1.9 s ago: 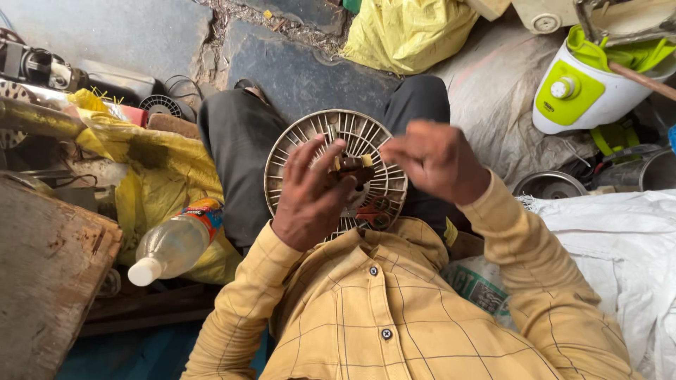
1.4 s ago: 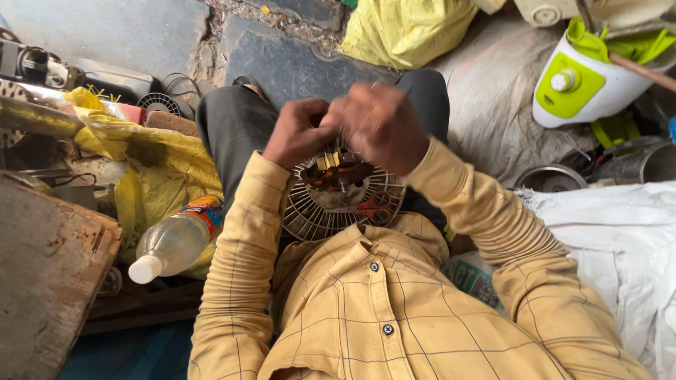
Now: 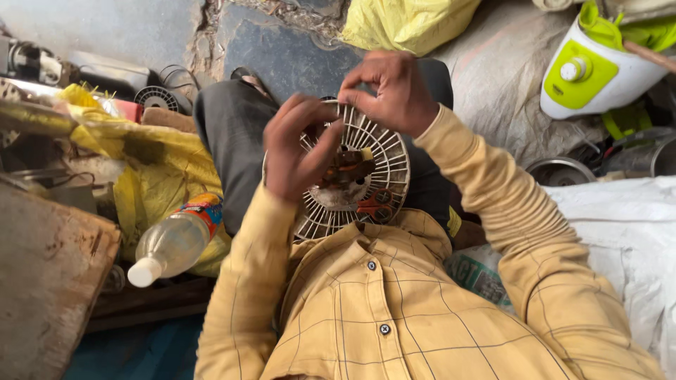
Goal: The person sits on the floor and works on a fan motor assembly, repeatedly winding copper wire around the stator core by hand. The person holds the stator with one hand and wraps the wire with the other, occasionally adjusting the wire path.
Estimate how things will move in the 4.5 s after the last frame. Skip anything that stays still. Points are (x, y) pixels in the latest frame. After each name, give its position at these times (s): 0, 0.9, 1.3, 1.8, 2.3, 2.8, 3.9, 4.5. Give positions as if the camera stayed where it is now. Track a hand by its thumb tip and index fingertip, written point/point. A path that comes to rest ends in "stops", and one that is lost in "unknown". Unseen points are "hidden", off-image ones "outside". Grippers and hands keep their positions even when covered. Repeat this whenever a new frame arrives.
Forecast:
fan motor stator core: (346, 166) (335, 168) (347, 166) (347, 157) (345, 162) (327, 162) (351, 161) (339, 167)
thin copper wire: (339, 102) (356, 192) (335, 101) (352, 126) (369, 162) (341, 180) (359, 145) (357, 198)
left hand: (347, 134)/(335, 129) (339, 127)/(342, 120) (343, 131)/(335, 123) (342, 181)/(345, 175) (345, 163)/(346, 152) (336, 123)/(337, 117) (351, 184)/(355, 165) (341, 146)/(343, 123)
right hand: (340, 100)/(348, 98) (362, 196)/(367, 194) (340, 98)/(352, 93) (357, 123)/(362, 119) (374, 161)/(372, 163) (344, 182)/(354, 178) (365, 152)/(364, 146) (367, 201)/(372, 204)

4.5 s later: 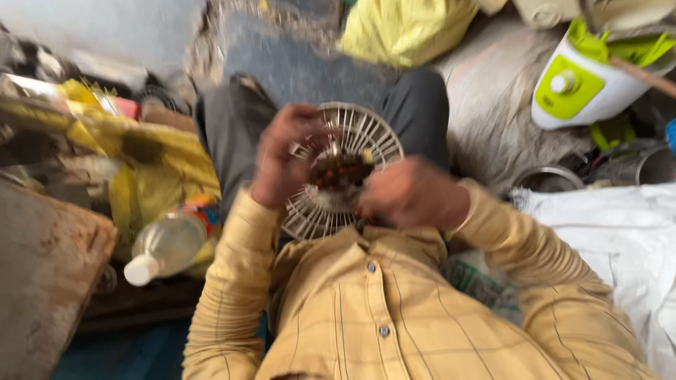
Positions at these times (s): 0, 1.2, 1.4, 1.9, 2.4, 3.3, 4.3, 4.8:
fan motor stator core: (340, 170) (325, 169) (355, 164) (336, 169) (335, 170) (345, 161) stops
thin copper wire: (357, 201) (338, 183) (379, 152) (353, 196) (333, 131) (351, 157) (345, 133) (354, 141)
left hand: (342, 150)/(345, 128) (343, 139)/(344, 131) (346, 177)/(348, 165) (347, 130)/(352, 120) (351, 129)/(349, 119) (338, 164)/(335, 152) (329, 156)/(328, 141) (335, 162)/(331, 149)
right hand: (367, 204)/(372, 207) (348, 181)/(353, 185) (381, 153)/(387, 158) (356, 201)/(365, 199) (333, 132)/(359, 127) (354, 163)/(359, 148) (349, 145)/(343, 132) (356, 141)/(355, 140)

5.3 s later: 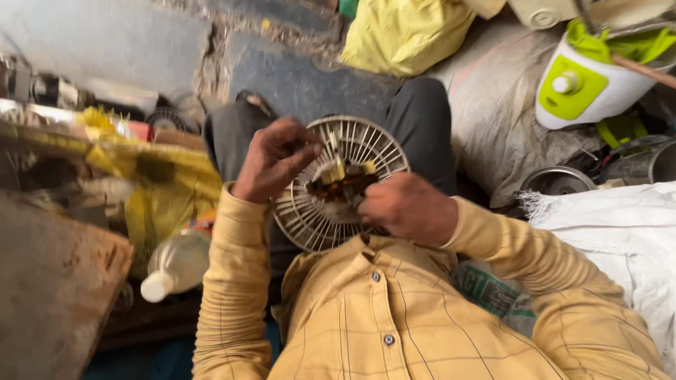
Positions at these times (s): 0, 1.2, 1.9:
thin copper wire: (359, 206) (348, 110) (341, 104)
left hand: (333, 153)/(336, 144) (343, 152)/(340, 145) (352, 136)/(345, 129)
right hand: (360, 214)/(369, 210) (346, 107)/(354, 100) (345, 102)/(359, 94)

